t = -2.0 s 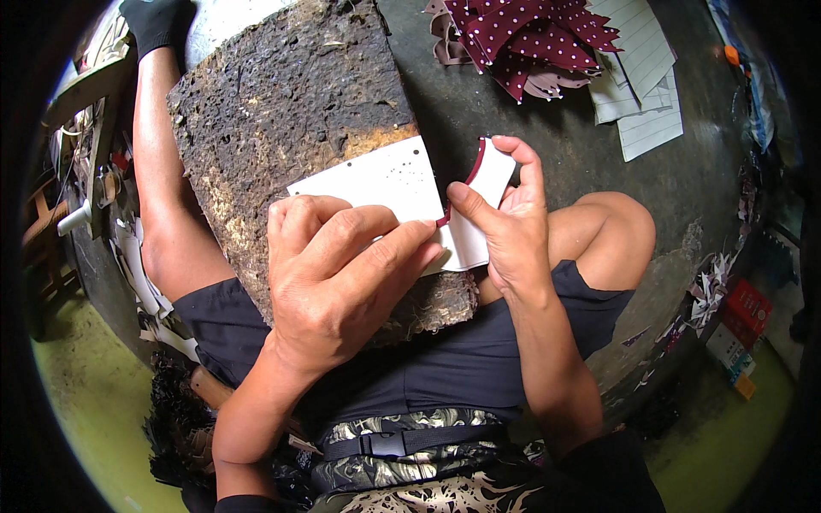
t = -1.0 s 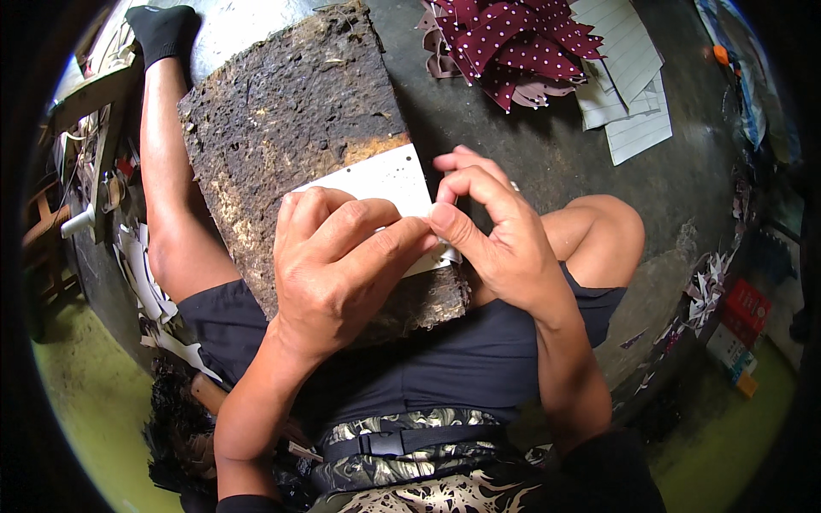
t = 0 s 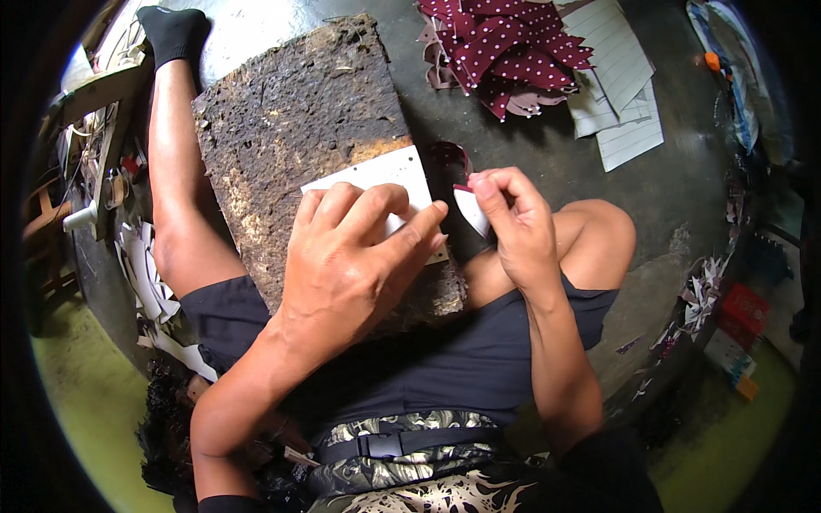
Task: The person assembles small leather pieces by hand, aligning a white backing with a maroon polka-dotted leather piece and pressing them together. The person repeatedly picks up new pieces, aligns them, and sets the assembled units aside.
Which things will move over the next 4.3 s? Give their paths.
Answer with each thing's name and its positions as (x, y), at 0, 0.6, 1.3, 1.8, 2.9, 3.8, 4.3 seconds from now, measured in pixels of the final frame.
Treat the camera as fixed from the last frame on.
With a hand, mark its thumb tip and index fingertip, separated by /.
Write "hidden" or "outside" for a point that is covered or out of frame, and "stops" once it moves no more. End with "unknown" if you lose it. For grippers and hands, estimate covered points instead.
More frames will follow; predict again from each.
maroon polka-dot leather piece with white backing: (467, 199) (463, 333) (444, 259) (444, 258) (444, 245) (444, 227) (444, 224)
left hand: (416, 247)/(442, 207) (441, 319)/(438, 281) (415, 237)/(417, 206) (419, 242)/(422, 208) (410, 244)/(413, 219) (409, 252)/(414, 222) (409, 255)/(414, 224)
right hand: (475, 173)/(473, 188) (585, 225)/(613, 163) (434, 197)/(433, 197) (430, 188)/(430, 198) (433, 178)/(434, 193) (442, 164)/(449, 176) (449, 157)/(458, 164)

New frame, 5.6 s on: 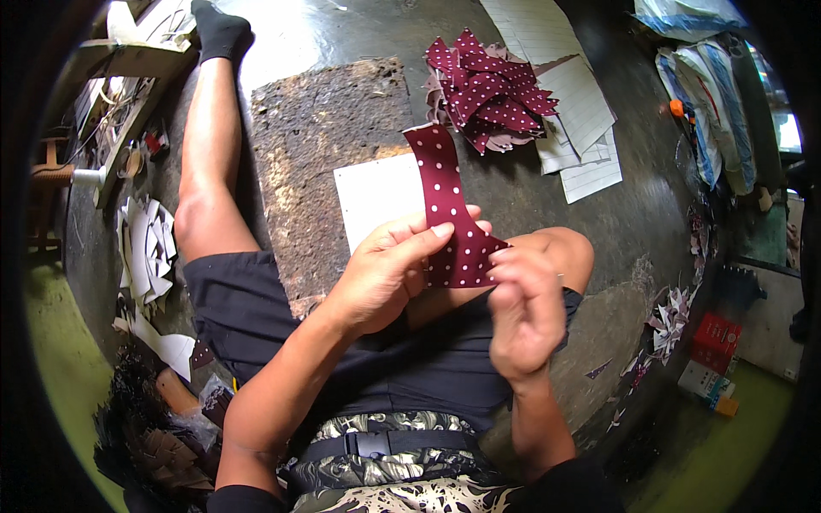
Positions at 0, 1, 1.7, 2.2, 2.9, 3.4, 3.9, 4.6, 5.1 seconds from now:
maroon polka-dot leather piece with white backing: (449, 218) (523, 97) hidden hidden hidden hidden hidden hidden hidden
maroon polka-dot leather piece with white backing: hidden hidden hidden (151, 249) (323, 270) (309, 247) (304, 240) (303, 239) (418, 234)
left hand: (447, 225)/(472, 209) (372, 315)/(393, 267) (139, 243)/(129, 234) (136, 243)/(132, 238) (325, 252)/(339, 231) (419, 227)/(420, 198) (415, 234)/(419, 201) (412, 236)/(417, 204) (410, 233)/(414, 209)
right hand: (475, 289)/(493, 264) (546, 99)/(540, 86) (512, 199)/(514, 187) (517, 207)/(518, 200) (415, 233)/(413, 196) (433, 206)/(431, 195) (427, 192)/(425, 200) (427, 188)/(430, 197) (428, 183)/(428, 199)

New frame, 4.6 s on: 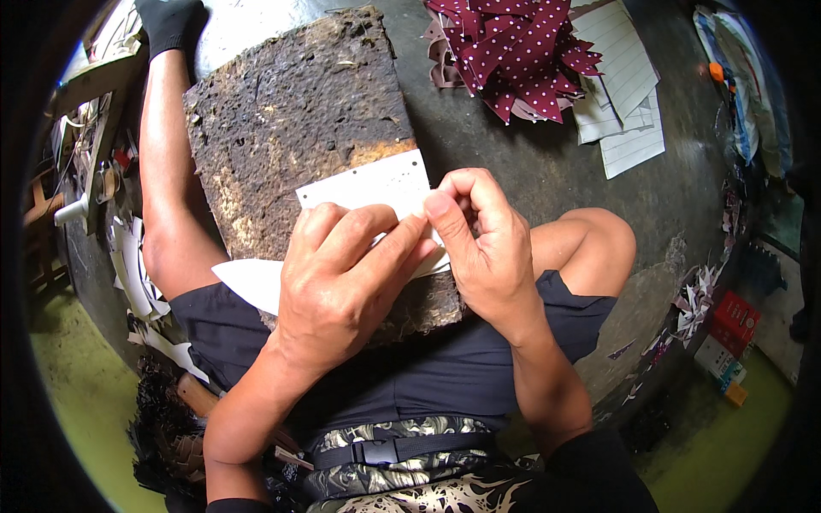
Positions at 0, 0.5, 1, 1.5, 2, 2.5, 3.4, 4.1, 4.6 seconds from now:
maroon polka-dot leather piece with white backing: (276, 282) (423, 253) (426, 258) (422, 272) (432, 271) (444, 260) (450, 261) (456, 250) (457, 243)
left hand: (415, 254)/(419, 218) (413, 251)/(415, 226) (408, 254)/(412, 229) (411, 258)/(415, 234) (415, 261)/(420, 238) stops
right hand: (433, 192)/(437, 198) (434, 182)/(436, 197) (436, 170)/(438, 187) (437, 161)/(440, 179) (436, 154)/(442, 162) (439, 211)/(506, 145) (438, 212)/(492, 143) (444, 204)/(488, 148) (448, 197)/(488, 157)

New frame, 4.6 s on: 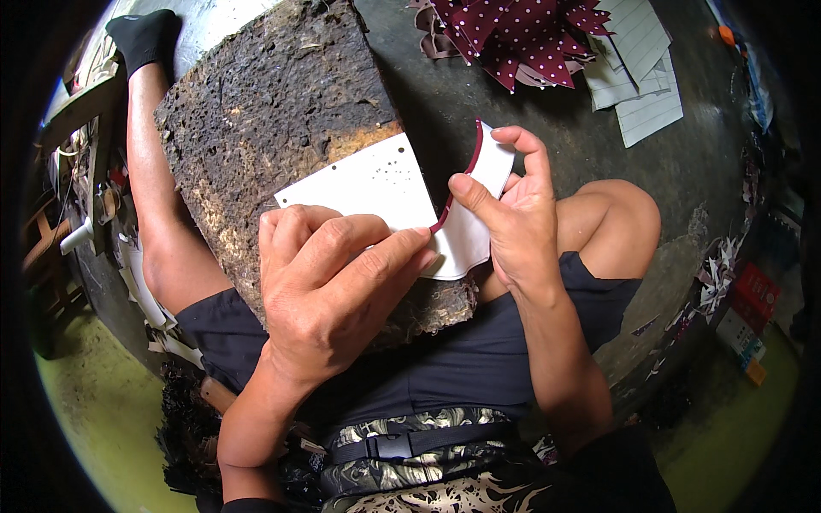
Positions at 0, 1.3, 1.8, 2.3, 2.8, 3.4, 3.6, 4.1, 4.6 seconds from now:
maroon polka-dot leather piece with white backing: (464, 231) (453, 243) (458, 236) (499, 198) (468, 368) (448, 271) (449, 268) (450, 269) (451, 262)
left hand: (418, 263)/(419, 234) (420, 259)/(419, 229) (418, 256)/(423, 227) (445, 269)/(457, 217) (396, 389)/(364, 317) (416, 236)/(412, 195) (422, 235)/(422, 206) (409, 239)/(417, 207) (416, 243)/(419, 214)
right hand: (452, 179)/(494, 131) (438, 211)/(440, 204) (450, 202)/(449, 204) (508, 165)/(513, 171) (584, 324)/(616, 210) (437, 205)/(439, 197) (434, 209)/(435, 197) (439, 198)/(431, 190) (428, 181)/(427, 191)

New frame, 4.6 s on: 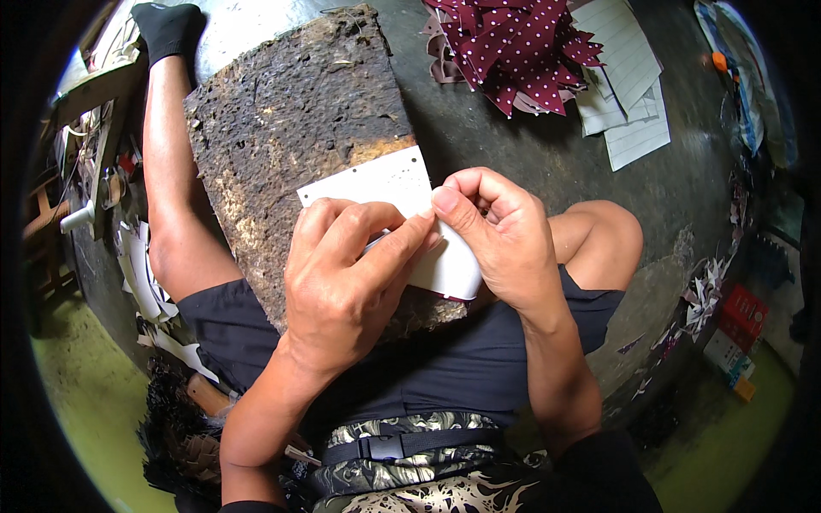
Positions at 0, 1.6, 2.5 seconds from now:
maroon polka-dot leather piece with white backing: (449, 264) (450, 239) (448, 232)
left hand: (418, 247)/(424, 218) (415, 256)/(419, 232) (412, 263)/(420, 237)
right hand: (433, 191)/(430, 201) (441, 171)/(450, 182) (454, 158)/(466, 164)

